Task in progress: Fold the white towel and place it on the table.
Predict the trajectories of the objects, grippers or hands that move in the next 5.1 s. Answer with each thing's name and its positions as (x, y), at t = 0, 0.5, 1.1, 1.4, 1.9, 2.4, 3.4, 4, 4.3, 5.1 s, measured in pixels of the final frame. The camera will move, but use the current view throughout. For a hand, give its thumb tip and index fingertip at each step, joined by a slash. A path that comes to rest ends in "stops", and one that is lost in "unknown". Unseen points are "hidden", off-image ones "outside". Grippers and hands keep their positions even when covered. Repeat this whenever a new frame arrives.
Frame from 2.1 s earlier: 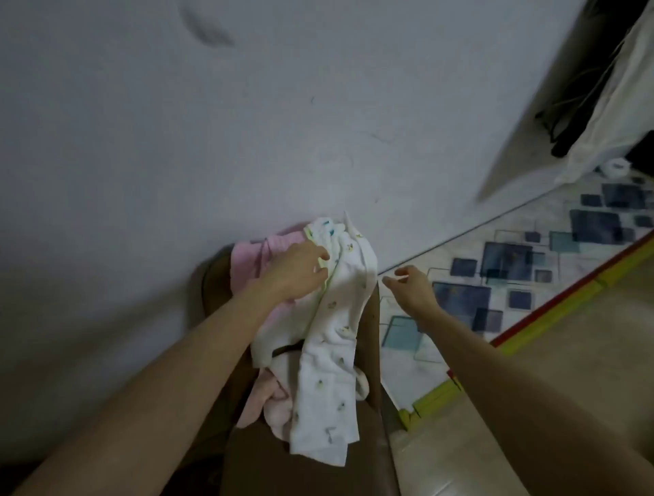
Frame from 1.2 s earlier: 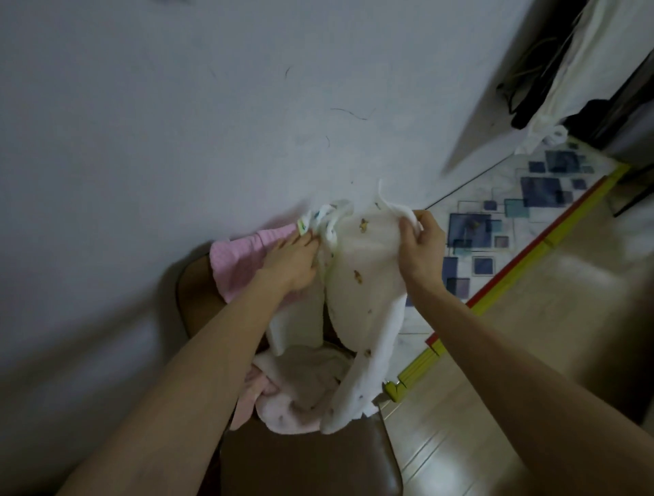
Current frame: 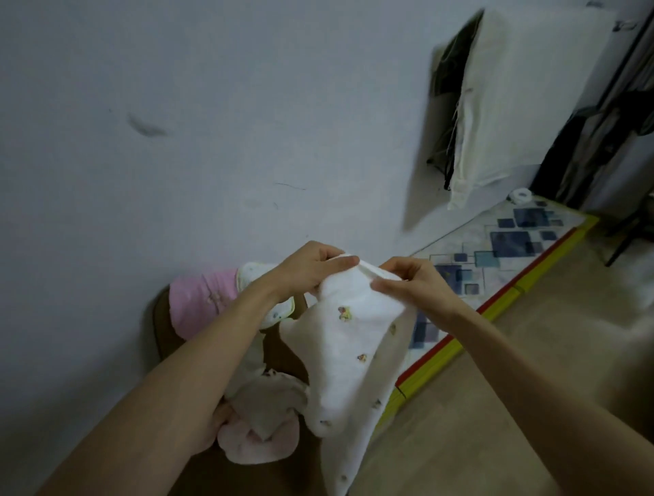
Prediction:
white towel with yellow prints: (353, 343) (541, 367) (457, 352) (419, 311) (394, 246) (395, 320) (400, 334) (437, 299) (449, 295) (410, 332)
left hand: (357, 257)/(347, 281) (467, 248)/(465, 276) (410, 309)/(402, 318) (376, 302)/(375, 310) (356, 259)/(357, 263) (386, 364)/(391, 370) (436, 318)/(427, 316) (484, 288)/(480, 290) (490, 284)/(487, 286) (394, 352)/(393, 356)
right hand: (372, 282)/(374, 282) (535, 359)/(537, 380) (495, 332)/(498, 337) (450, 290)/(450, 293) (423, 245)/(423, 247) (441, 334)/(442, 336) (430, 302)/(432, 298) (468, 270)/(474, 272) (477, 262)/(472, 263) (373, 320)/(367, 318)

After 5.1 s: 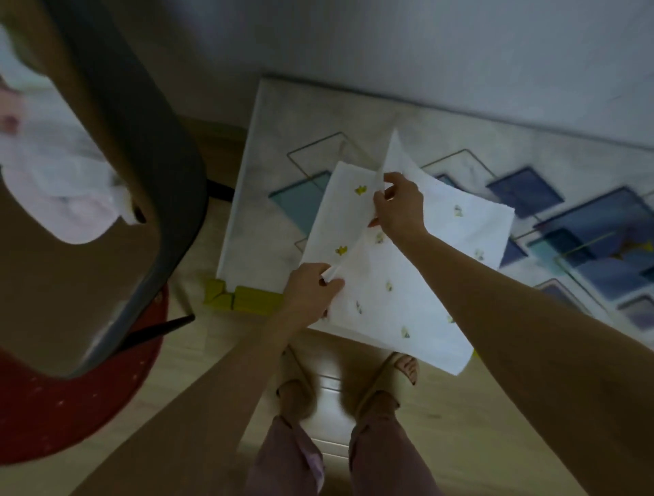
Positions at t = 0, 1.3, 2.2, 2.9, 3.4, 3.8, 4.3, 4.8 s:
white towel with yellow prints: (409, 281) (360, 240) (367, 233) (401, 264) (404, 259) (387, 248) (382, 238) (381, 240)
left hand: (341, 276)/(339, 276) (269, 205)/(269, 199) (409, 323)/(404, 298) (367, 339)/(368, 323) (341, 247)/(341, 242) (323, 220)/(327, 219) (327, 215)/(325, 190) (359, 231)/(338, 201)
right hand: (382, 192)/(380, 178) (350, 172)/(340, 150) (470, 255)/(448, 244) (485, 310)/(466, 301) (455, 233)/(458, 231) (431, 204)/(427, 195) (407, 214)/(407, 189) (420, 212)/(437, 188)

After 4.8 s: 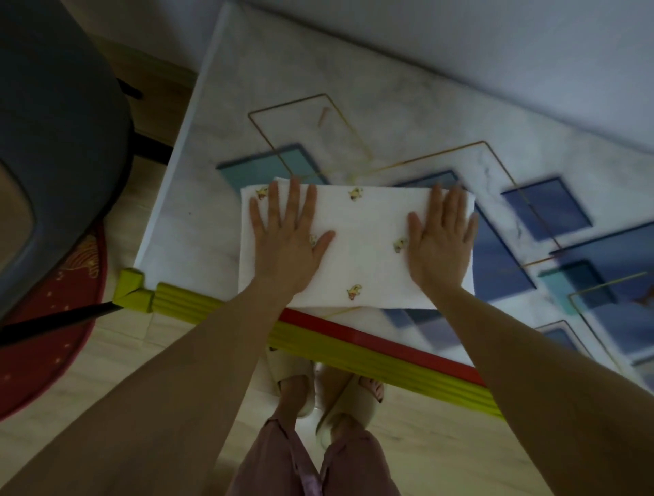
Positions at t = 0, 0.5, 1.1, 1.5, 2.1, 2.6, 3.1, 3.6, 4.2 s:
white towel with yellow prints: (358, 245) (349, 249) (355, 263) (342, 269) (302, 250) (302, 262) (295, 264) (309, 225) (299, 210)
left hand: (330, 231)/(307, 187) (397, 221)/(367, 187) (381, 305)/(366, 291) (277, 216)/(317, 242) (262, 216)/(260, 222) (283, 195)/(248, 197) (280, 192)/(265, 204) (277, 177)/(259, 181) (256, 222)/(265, 224)
right hand: (413, 216)/(439, 187) (440, 254)/(454, 256) (449, 275)/(457, 274) (360, 276)/(377, 267) (270, 305)/(266, 276) (339, 214)/(345, 201) (339, 224)/(357, 224) (351, 197)/(359, 173) (346, 268)/(330, 233)

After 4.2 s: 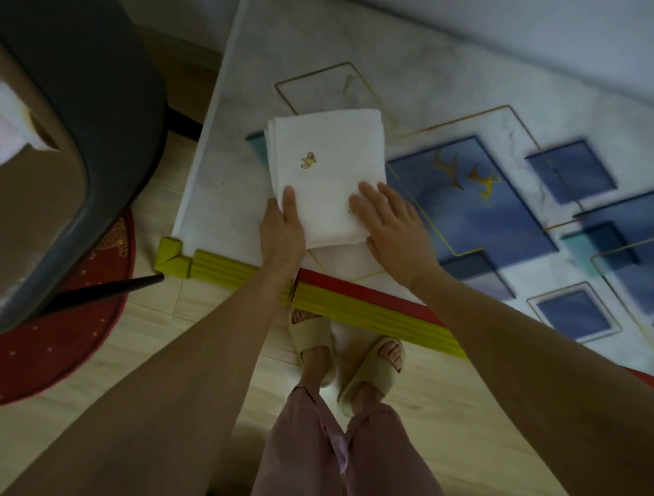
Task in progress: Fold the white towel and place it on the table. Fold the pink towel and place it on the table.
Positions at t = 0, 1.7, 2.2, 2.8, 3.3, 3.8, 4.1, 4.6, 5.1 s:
white towel with yellow prints: (327, 177) (312, 183) stops
peach-pink patterned towel: (12, 112) (12, 112) (12, 112) (12, 112) (56, 60) outside outside (185, 233) (482, 413)
left hand: (288, 188)/(294, 192) (236, 188)/(235, 184) outside outside outside unknown
right hand: (374, 232)/(357, 199) (384, 204)/(393, 208) outside outside outside unknown

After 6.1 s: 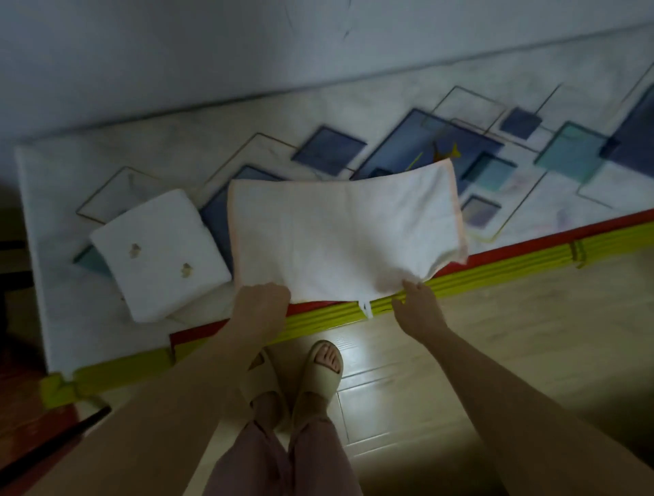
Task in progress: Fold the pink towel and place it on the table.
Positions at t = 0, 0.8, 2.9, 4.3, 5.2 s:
peach-pink patterned towel: (345, 237) (352, 244) (315, 246) (306, 223) (302, 241)
left hand: (259, 347)/(271, 325) (393, 275)/(400, 226) (271, 234)/(288, 215) (233, 230)/(231, 232) (234, 202)/(223, 205)
right hand: (396, 299)/(402, 286) (487, 284)/(493, 277) (278, 317)/(264, 302) (366, 286)/(328, 257) (388, 225)/(365, 202)

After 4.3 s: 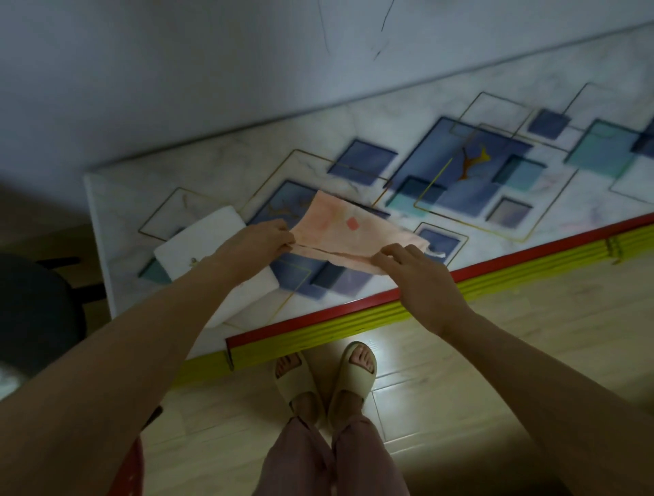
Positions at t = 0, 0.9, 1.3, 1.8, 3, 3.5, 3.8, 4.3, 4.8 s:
peach-pink patterned towel: (349, 233) (352, 251) (352, 210) (348, 266) (344, 247) (343, 244) (342, 244) (348, 245) (340, 243)
left hand: (286, 242)/(282, 244) (296, 220)/(285, 223) (291, 248)/(303, 241) (312, 319)/(314, 313) (299, 230)/(299, 220) (298, 230)/(292, 223) (326, 245)/(325, 222) (317, 243)/(309, 219) (371, 251)/(372, 222)
right hand: (413, 289)/(376, 264) (434, 234)/(411, 214) (402, 248)/(402, 233) (397, 318)/(377, 311) (385, 226)/(386, 221) (386, 222)/(390, 218) (351, 238)/(356, 212) (376, 242)/(387, 216) (396, 264)/(400, 263)

